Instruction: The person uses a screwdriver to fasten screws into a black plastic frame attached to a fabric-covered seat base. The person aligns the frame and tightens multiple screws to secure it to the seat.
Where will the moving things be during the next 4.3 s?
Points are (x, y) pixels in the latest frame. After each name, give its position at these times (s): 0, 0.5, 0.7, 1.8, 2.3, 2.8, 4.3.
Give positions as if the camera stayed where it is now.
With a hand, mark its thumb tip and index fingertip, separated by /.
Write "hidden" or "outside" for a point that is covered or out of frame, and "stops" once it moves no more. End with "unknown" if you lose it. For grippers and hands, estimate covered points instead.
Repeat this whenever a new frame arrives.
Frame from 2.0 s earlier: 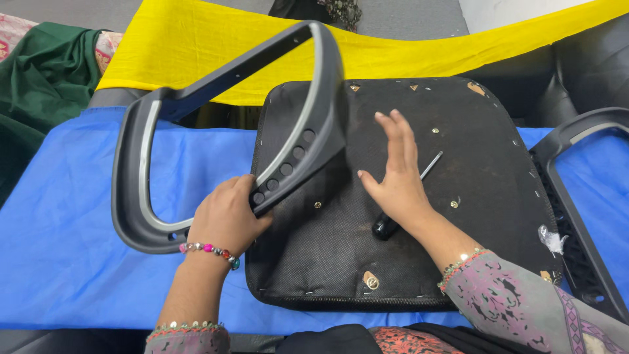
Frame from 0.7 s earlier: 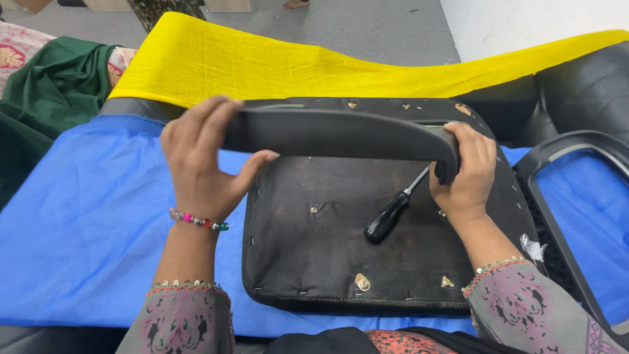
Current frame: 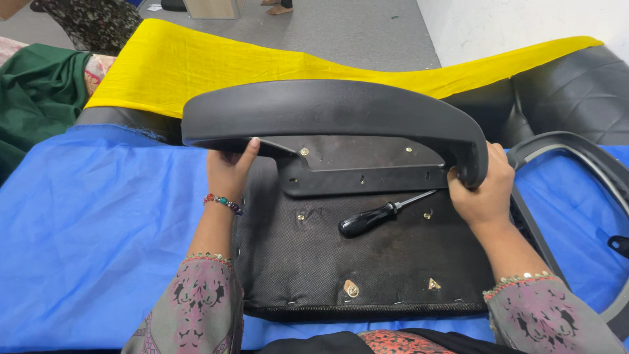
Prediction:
black plastic armrest frame with a row of holes: (344, 110) (392, 82) (376, 99) (365, 157) (367, 159) (363, 160) (357, 158)
left hand: (259, 142)/(245, 133) (250, 151)/(231, 152) (249, 155)/(234, 158) (266, 199)/(238, 214) (298, 219)/(277, 223) (297, 219)/(276, 223) (332, 231)/(322, 230)
right hand: (456, 170)/(460, 156) (468, 147)/(473, 140) (453, 152)/(459, 154) (450, 194)/(466, 110) unknown

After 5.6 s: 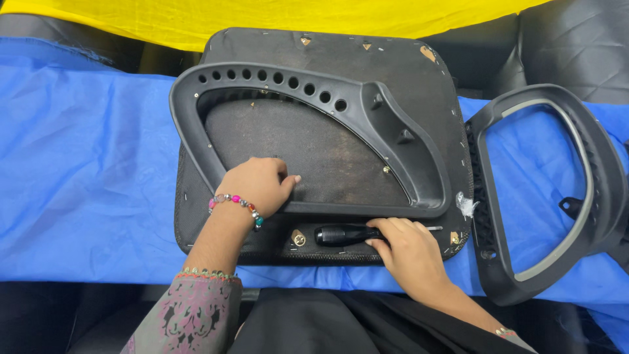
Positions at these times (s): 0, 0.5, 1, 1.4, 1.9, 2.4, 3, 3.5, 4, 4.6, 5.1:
black-handled screwdriver: (366, 234) (396, 191) (491, 131) (480, 130) (485, 122) (502, 137) (510, 166) (512, 189) (505, 189) (496, 211) (493, 203)
left hand: (297, 179)/(281, 183) (299, 178)/(282, 182) (302, 182)/(286, 185) (313, 189)/(300, 177) (362, 150)/(359, 147) (387, 165)/(382, 170) (410, 209)/(414, 204) (424, 215)/(394, 215) (432, 219)/(409, 208) (434, 216)/(412, 205) (438, 217)/(412, 207)
right hand: (370, 242)/(370, 225) (404, 208)/(401, 193) (478, 127)/(455, 136) (444, 129)/(443, 124) (427, 138)/(451, 116) (448, 149)/(472, 131) (460, 179)/(484, 160) (460, 197)/(484, 175) (457, 197)/(475, 178) (455, 210)/(461, 196) (455, 205)/(459, 193)

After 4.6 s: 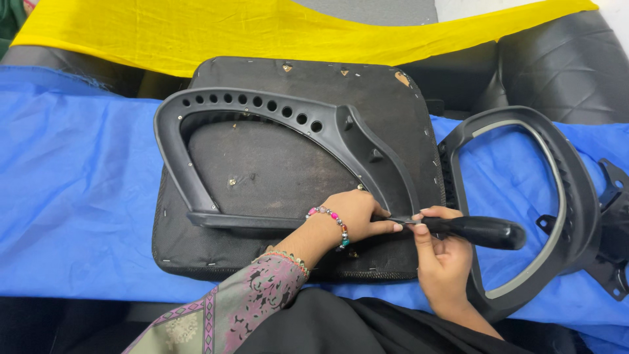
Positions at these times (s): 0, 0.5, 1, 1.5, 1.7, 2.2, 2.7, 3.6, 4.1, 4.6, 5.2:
black-handled screwdriver: (460, 227) (458, 220) (457, 208) (448, 202) (450, 198) (462, 215) (462, 211) (437, 204) (450, 222) (475, 231) (462, 217)
right hand: (417, 225)/(424, 211) (417, 220)/(422, 209) (431, 210)/(420, 204) (418, 220)/(417, 207) (421, 220)/(419, 202) (426, 217)/(436, 205) (429, 211)/(435, 203) (407, 216)/(405, 203) (414, 221)/(413, 206) (439, 227)/(440, 205) (429, 218)/(429, 200)

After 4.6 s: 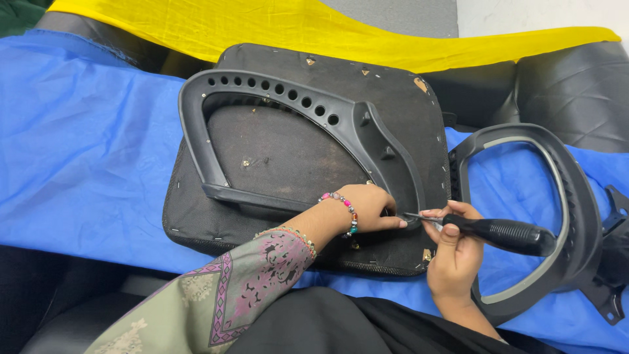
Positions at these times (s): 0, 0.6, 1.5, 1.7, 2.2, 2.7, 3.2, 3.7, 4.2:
black-handled screwdriver: (482, 229) (469, 215) (471, 220) (464, 221) (477, 220) (473, 219) (467, 220) (446, 188) (454, 185)
right hand: (446, 222)/(448, 201) (437, 213)/(437, 197) (433, 212)/(438, 203) (427, 214)/(429, 205) (440, 213)/(442, 205) (439, 211)/(442, 201) (430, 213)/(432, 203) (408, 203)/(414, 190) (422, 195)/(421, 190)

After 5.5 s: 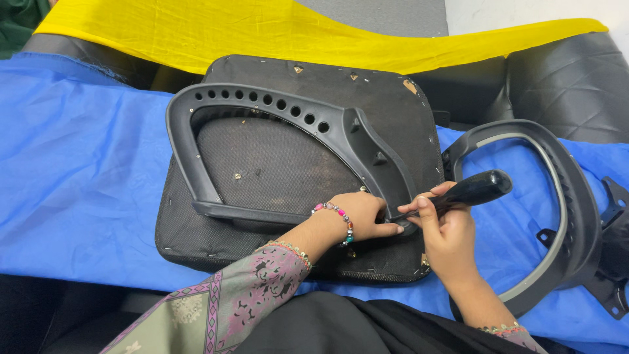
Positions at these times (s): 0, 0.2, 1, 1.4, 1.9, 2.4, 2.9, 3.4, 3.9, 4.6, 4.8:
black-handled screwdriver: (457, 196) (462, 201) (461, 207) (462, 211) (452, 204) (446, 212) (440, 222) (447, 184) (445, 193) (442, 188) (443, 187)
left hand: (400, 234)/(376, 221) (401, 232)/(386, 217) (405, 243)/(378, 229) (406, 242)/(379, 227) (406, 241)/(382, 223) (401, 242)/(393, 218) stops
right hand: (422, 200)/(429, 191) (428, 201)/(435, 192) (429, 207)/(435, 201) (428, 211)/(434, 203) (415, 211)/(421, 203) (409, 214)/(416, 207) (404, 220)/(413, 213) (415, 201)/(418, 195) (410, 203)/(414, 200) (406, 203)/(410, 200) (405, 205)/(408, 204)

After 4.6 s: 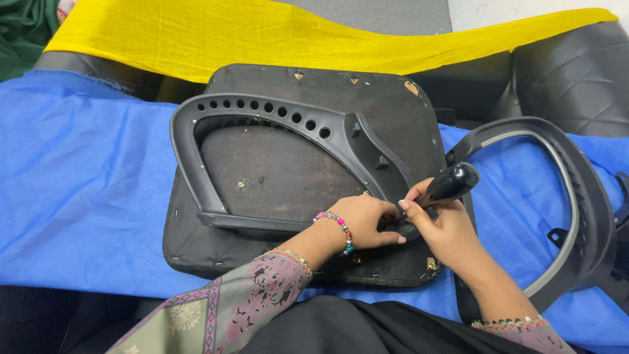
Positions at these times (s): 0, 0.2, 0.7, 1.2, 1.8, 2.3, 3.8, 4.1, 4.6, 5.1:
black-handled screwdriver: (441, 189) (442, 189) (435, 190) (424, 189) (450, 192) (442, 189) (436, 189) (446, 198) (439, 200) (446, 206)
right hand: (405, 205)/(410, 202) (405, 207)/(409, 205) (400, 210)/(403, 208) (399, 215)/(409, 197) (414, 206)/(428, 196) (416, 214)/(415, 196) (426, 205)/(408, 199) (432, 215)/(410, 204) (413, 214)/(411, 205) (420, 215)/(417, 206)

